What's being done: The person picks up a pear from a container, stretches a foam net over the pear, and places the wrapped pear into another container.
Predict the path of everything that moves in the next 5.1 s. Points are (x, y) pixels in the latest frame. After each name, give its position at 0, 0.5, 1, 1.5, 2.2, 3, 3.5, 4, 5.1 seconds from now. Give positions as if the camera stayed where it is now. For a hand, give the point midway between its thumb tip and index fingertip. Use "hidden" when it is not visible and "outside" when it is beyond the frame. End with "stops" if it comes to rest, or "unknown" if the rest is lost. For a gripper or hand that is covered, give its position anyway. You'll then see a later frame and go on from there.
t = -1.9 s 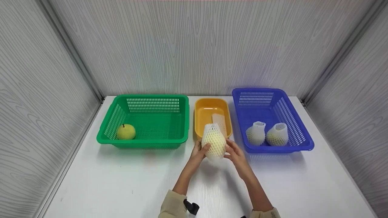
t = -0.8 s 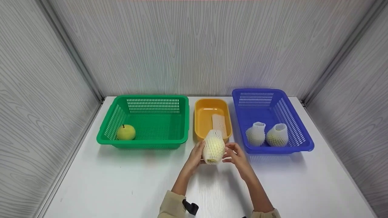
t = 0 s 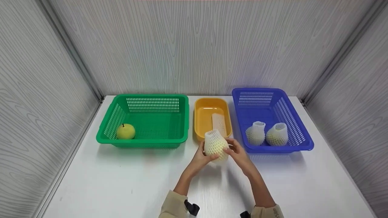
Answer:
pear wrapped in white foam net: (216, 146) (218, 144) (221, 144) (234, 135) (267, 111) (256, 114) (250, 121) (250, 122) (252, 118)
left hand: (212, 142) (214, 142) (216, 144) (227, 138) (247, 143) (246, 149) (247, 149) (246, 149) (246, 144)
right hand: (221, 140) (218, 141) (218, 141) (234, 131) (268, 105) (254, 107) (248, 116) (246, 120) (264, 106)

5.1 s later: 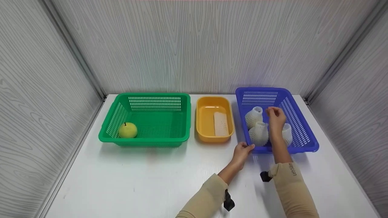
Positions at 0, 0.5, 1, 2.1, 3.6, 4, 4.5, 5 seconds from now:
yellow pear: (128, 131) (128, 131) (128, 131) (128, 131) (136, 129) (140, 121) (152, 118) (167, 122)
left hand: (248, 143) (242, 142) (189, 134) (138, 115) (137, 124) (139, 114) (148, 111) (165, 115)
right hand: (266, 105) (249, 112) (207, 124) (183, 127) stops

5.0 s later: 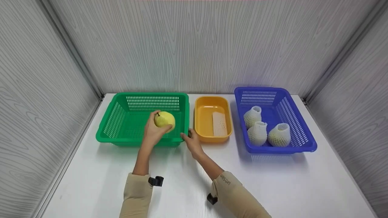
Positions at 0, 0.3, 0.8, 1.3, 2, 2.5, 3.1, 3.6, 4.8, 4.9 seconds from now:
yellow pear: (165, 122) (173, 126) (182, 130) (198, 136) (212, 142) (212, 150) (213, 153) (214, 155) stops
left hand: (163, 115) (171, 119) (182, 124) (196, 129) (207, 137) (208, 146) (210, 151) (211, 152) (196, 134) (195, 132)
right hand: (181, 128) (180, 128) (194, 126) (201, 136) (212, 140) (212, 147) (213, 150) (214, 152) (219, 132) (217, 128)

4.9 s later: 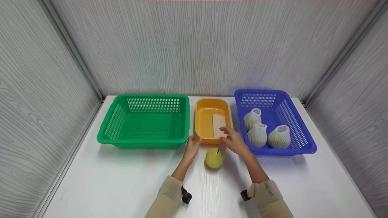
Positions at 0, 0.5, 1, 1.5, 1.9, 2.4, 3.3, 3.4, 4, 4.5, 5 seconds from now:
white foam net sleeve: (219, 125) (219, 125) (220, 122) (220, 122) (221, 123) (217, 122) (228, 114) (228, 115) (231, 121) (230, 126) (225, 128)
left hand: (195, 134) (196, 130) (197, 128) (197, 130) (198, 132) (198, 132) (198, 133) (198, 133) (200, 134) (199, 138) (204, 140)
right hand: (218, 130) (211, 126) (212, 129) (214, 126) (218, 127) (219, 127) (226, 120) (227, 121) (229, 128) (228, 132) (224, 135)

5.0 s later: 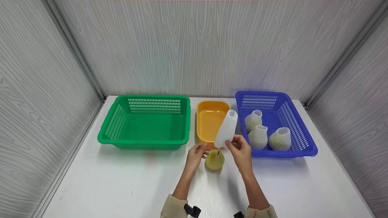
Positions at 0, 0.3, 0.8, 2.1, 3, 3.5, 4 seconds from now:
white foam net sleeve: (226, 130) (222, 132) (218, 136) (223, 139) (217, 148) (217, 150) (218, 151)
left hand: (204, 142) (209, 145) (211, 145) (211, 144) (207, 147) (204, 149) (213, 149)
right hand: (225, 137) (222, 139) (220, 142) (217, 146) (224, 147) stops

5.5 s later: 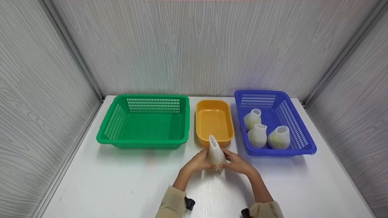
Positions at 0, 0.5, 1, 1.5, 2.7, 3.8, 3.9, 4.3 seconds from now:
yellow pear: (216, 159) (215, 158) (216, 158) (216, 158) (216, 158) (214, 142) (216, 140) (219, 140)
white foam net sleeve: (215, 154) (215, 153) (216, 153) (216, 154) (216, 155) (216, 138) (217, 136) (219, 137)
left hand: (215, 153) (214, 154) (214, 155) (213, 153) (214, 156) (210, 136) stops
right hand: (217, 154) (216, 153) (217, 154) (218, 154) (216, 155) (222, 141) stops

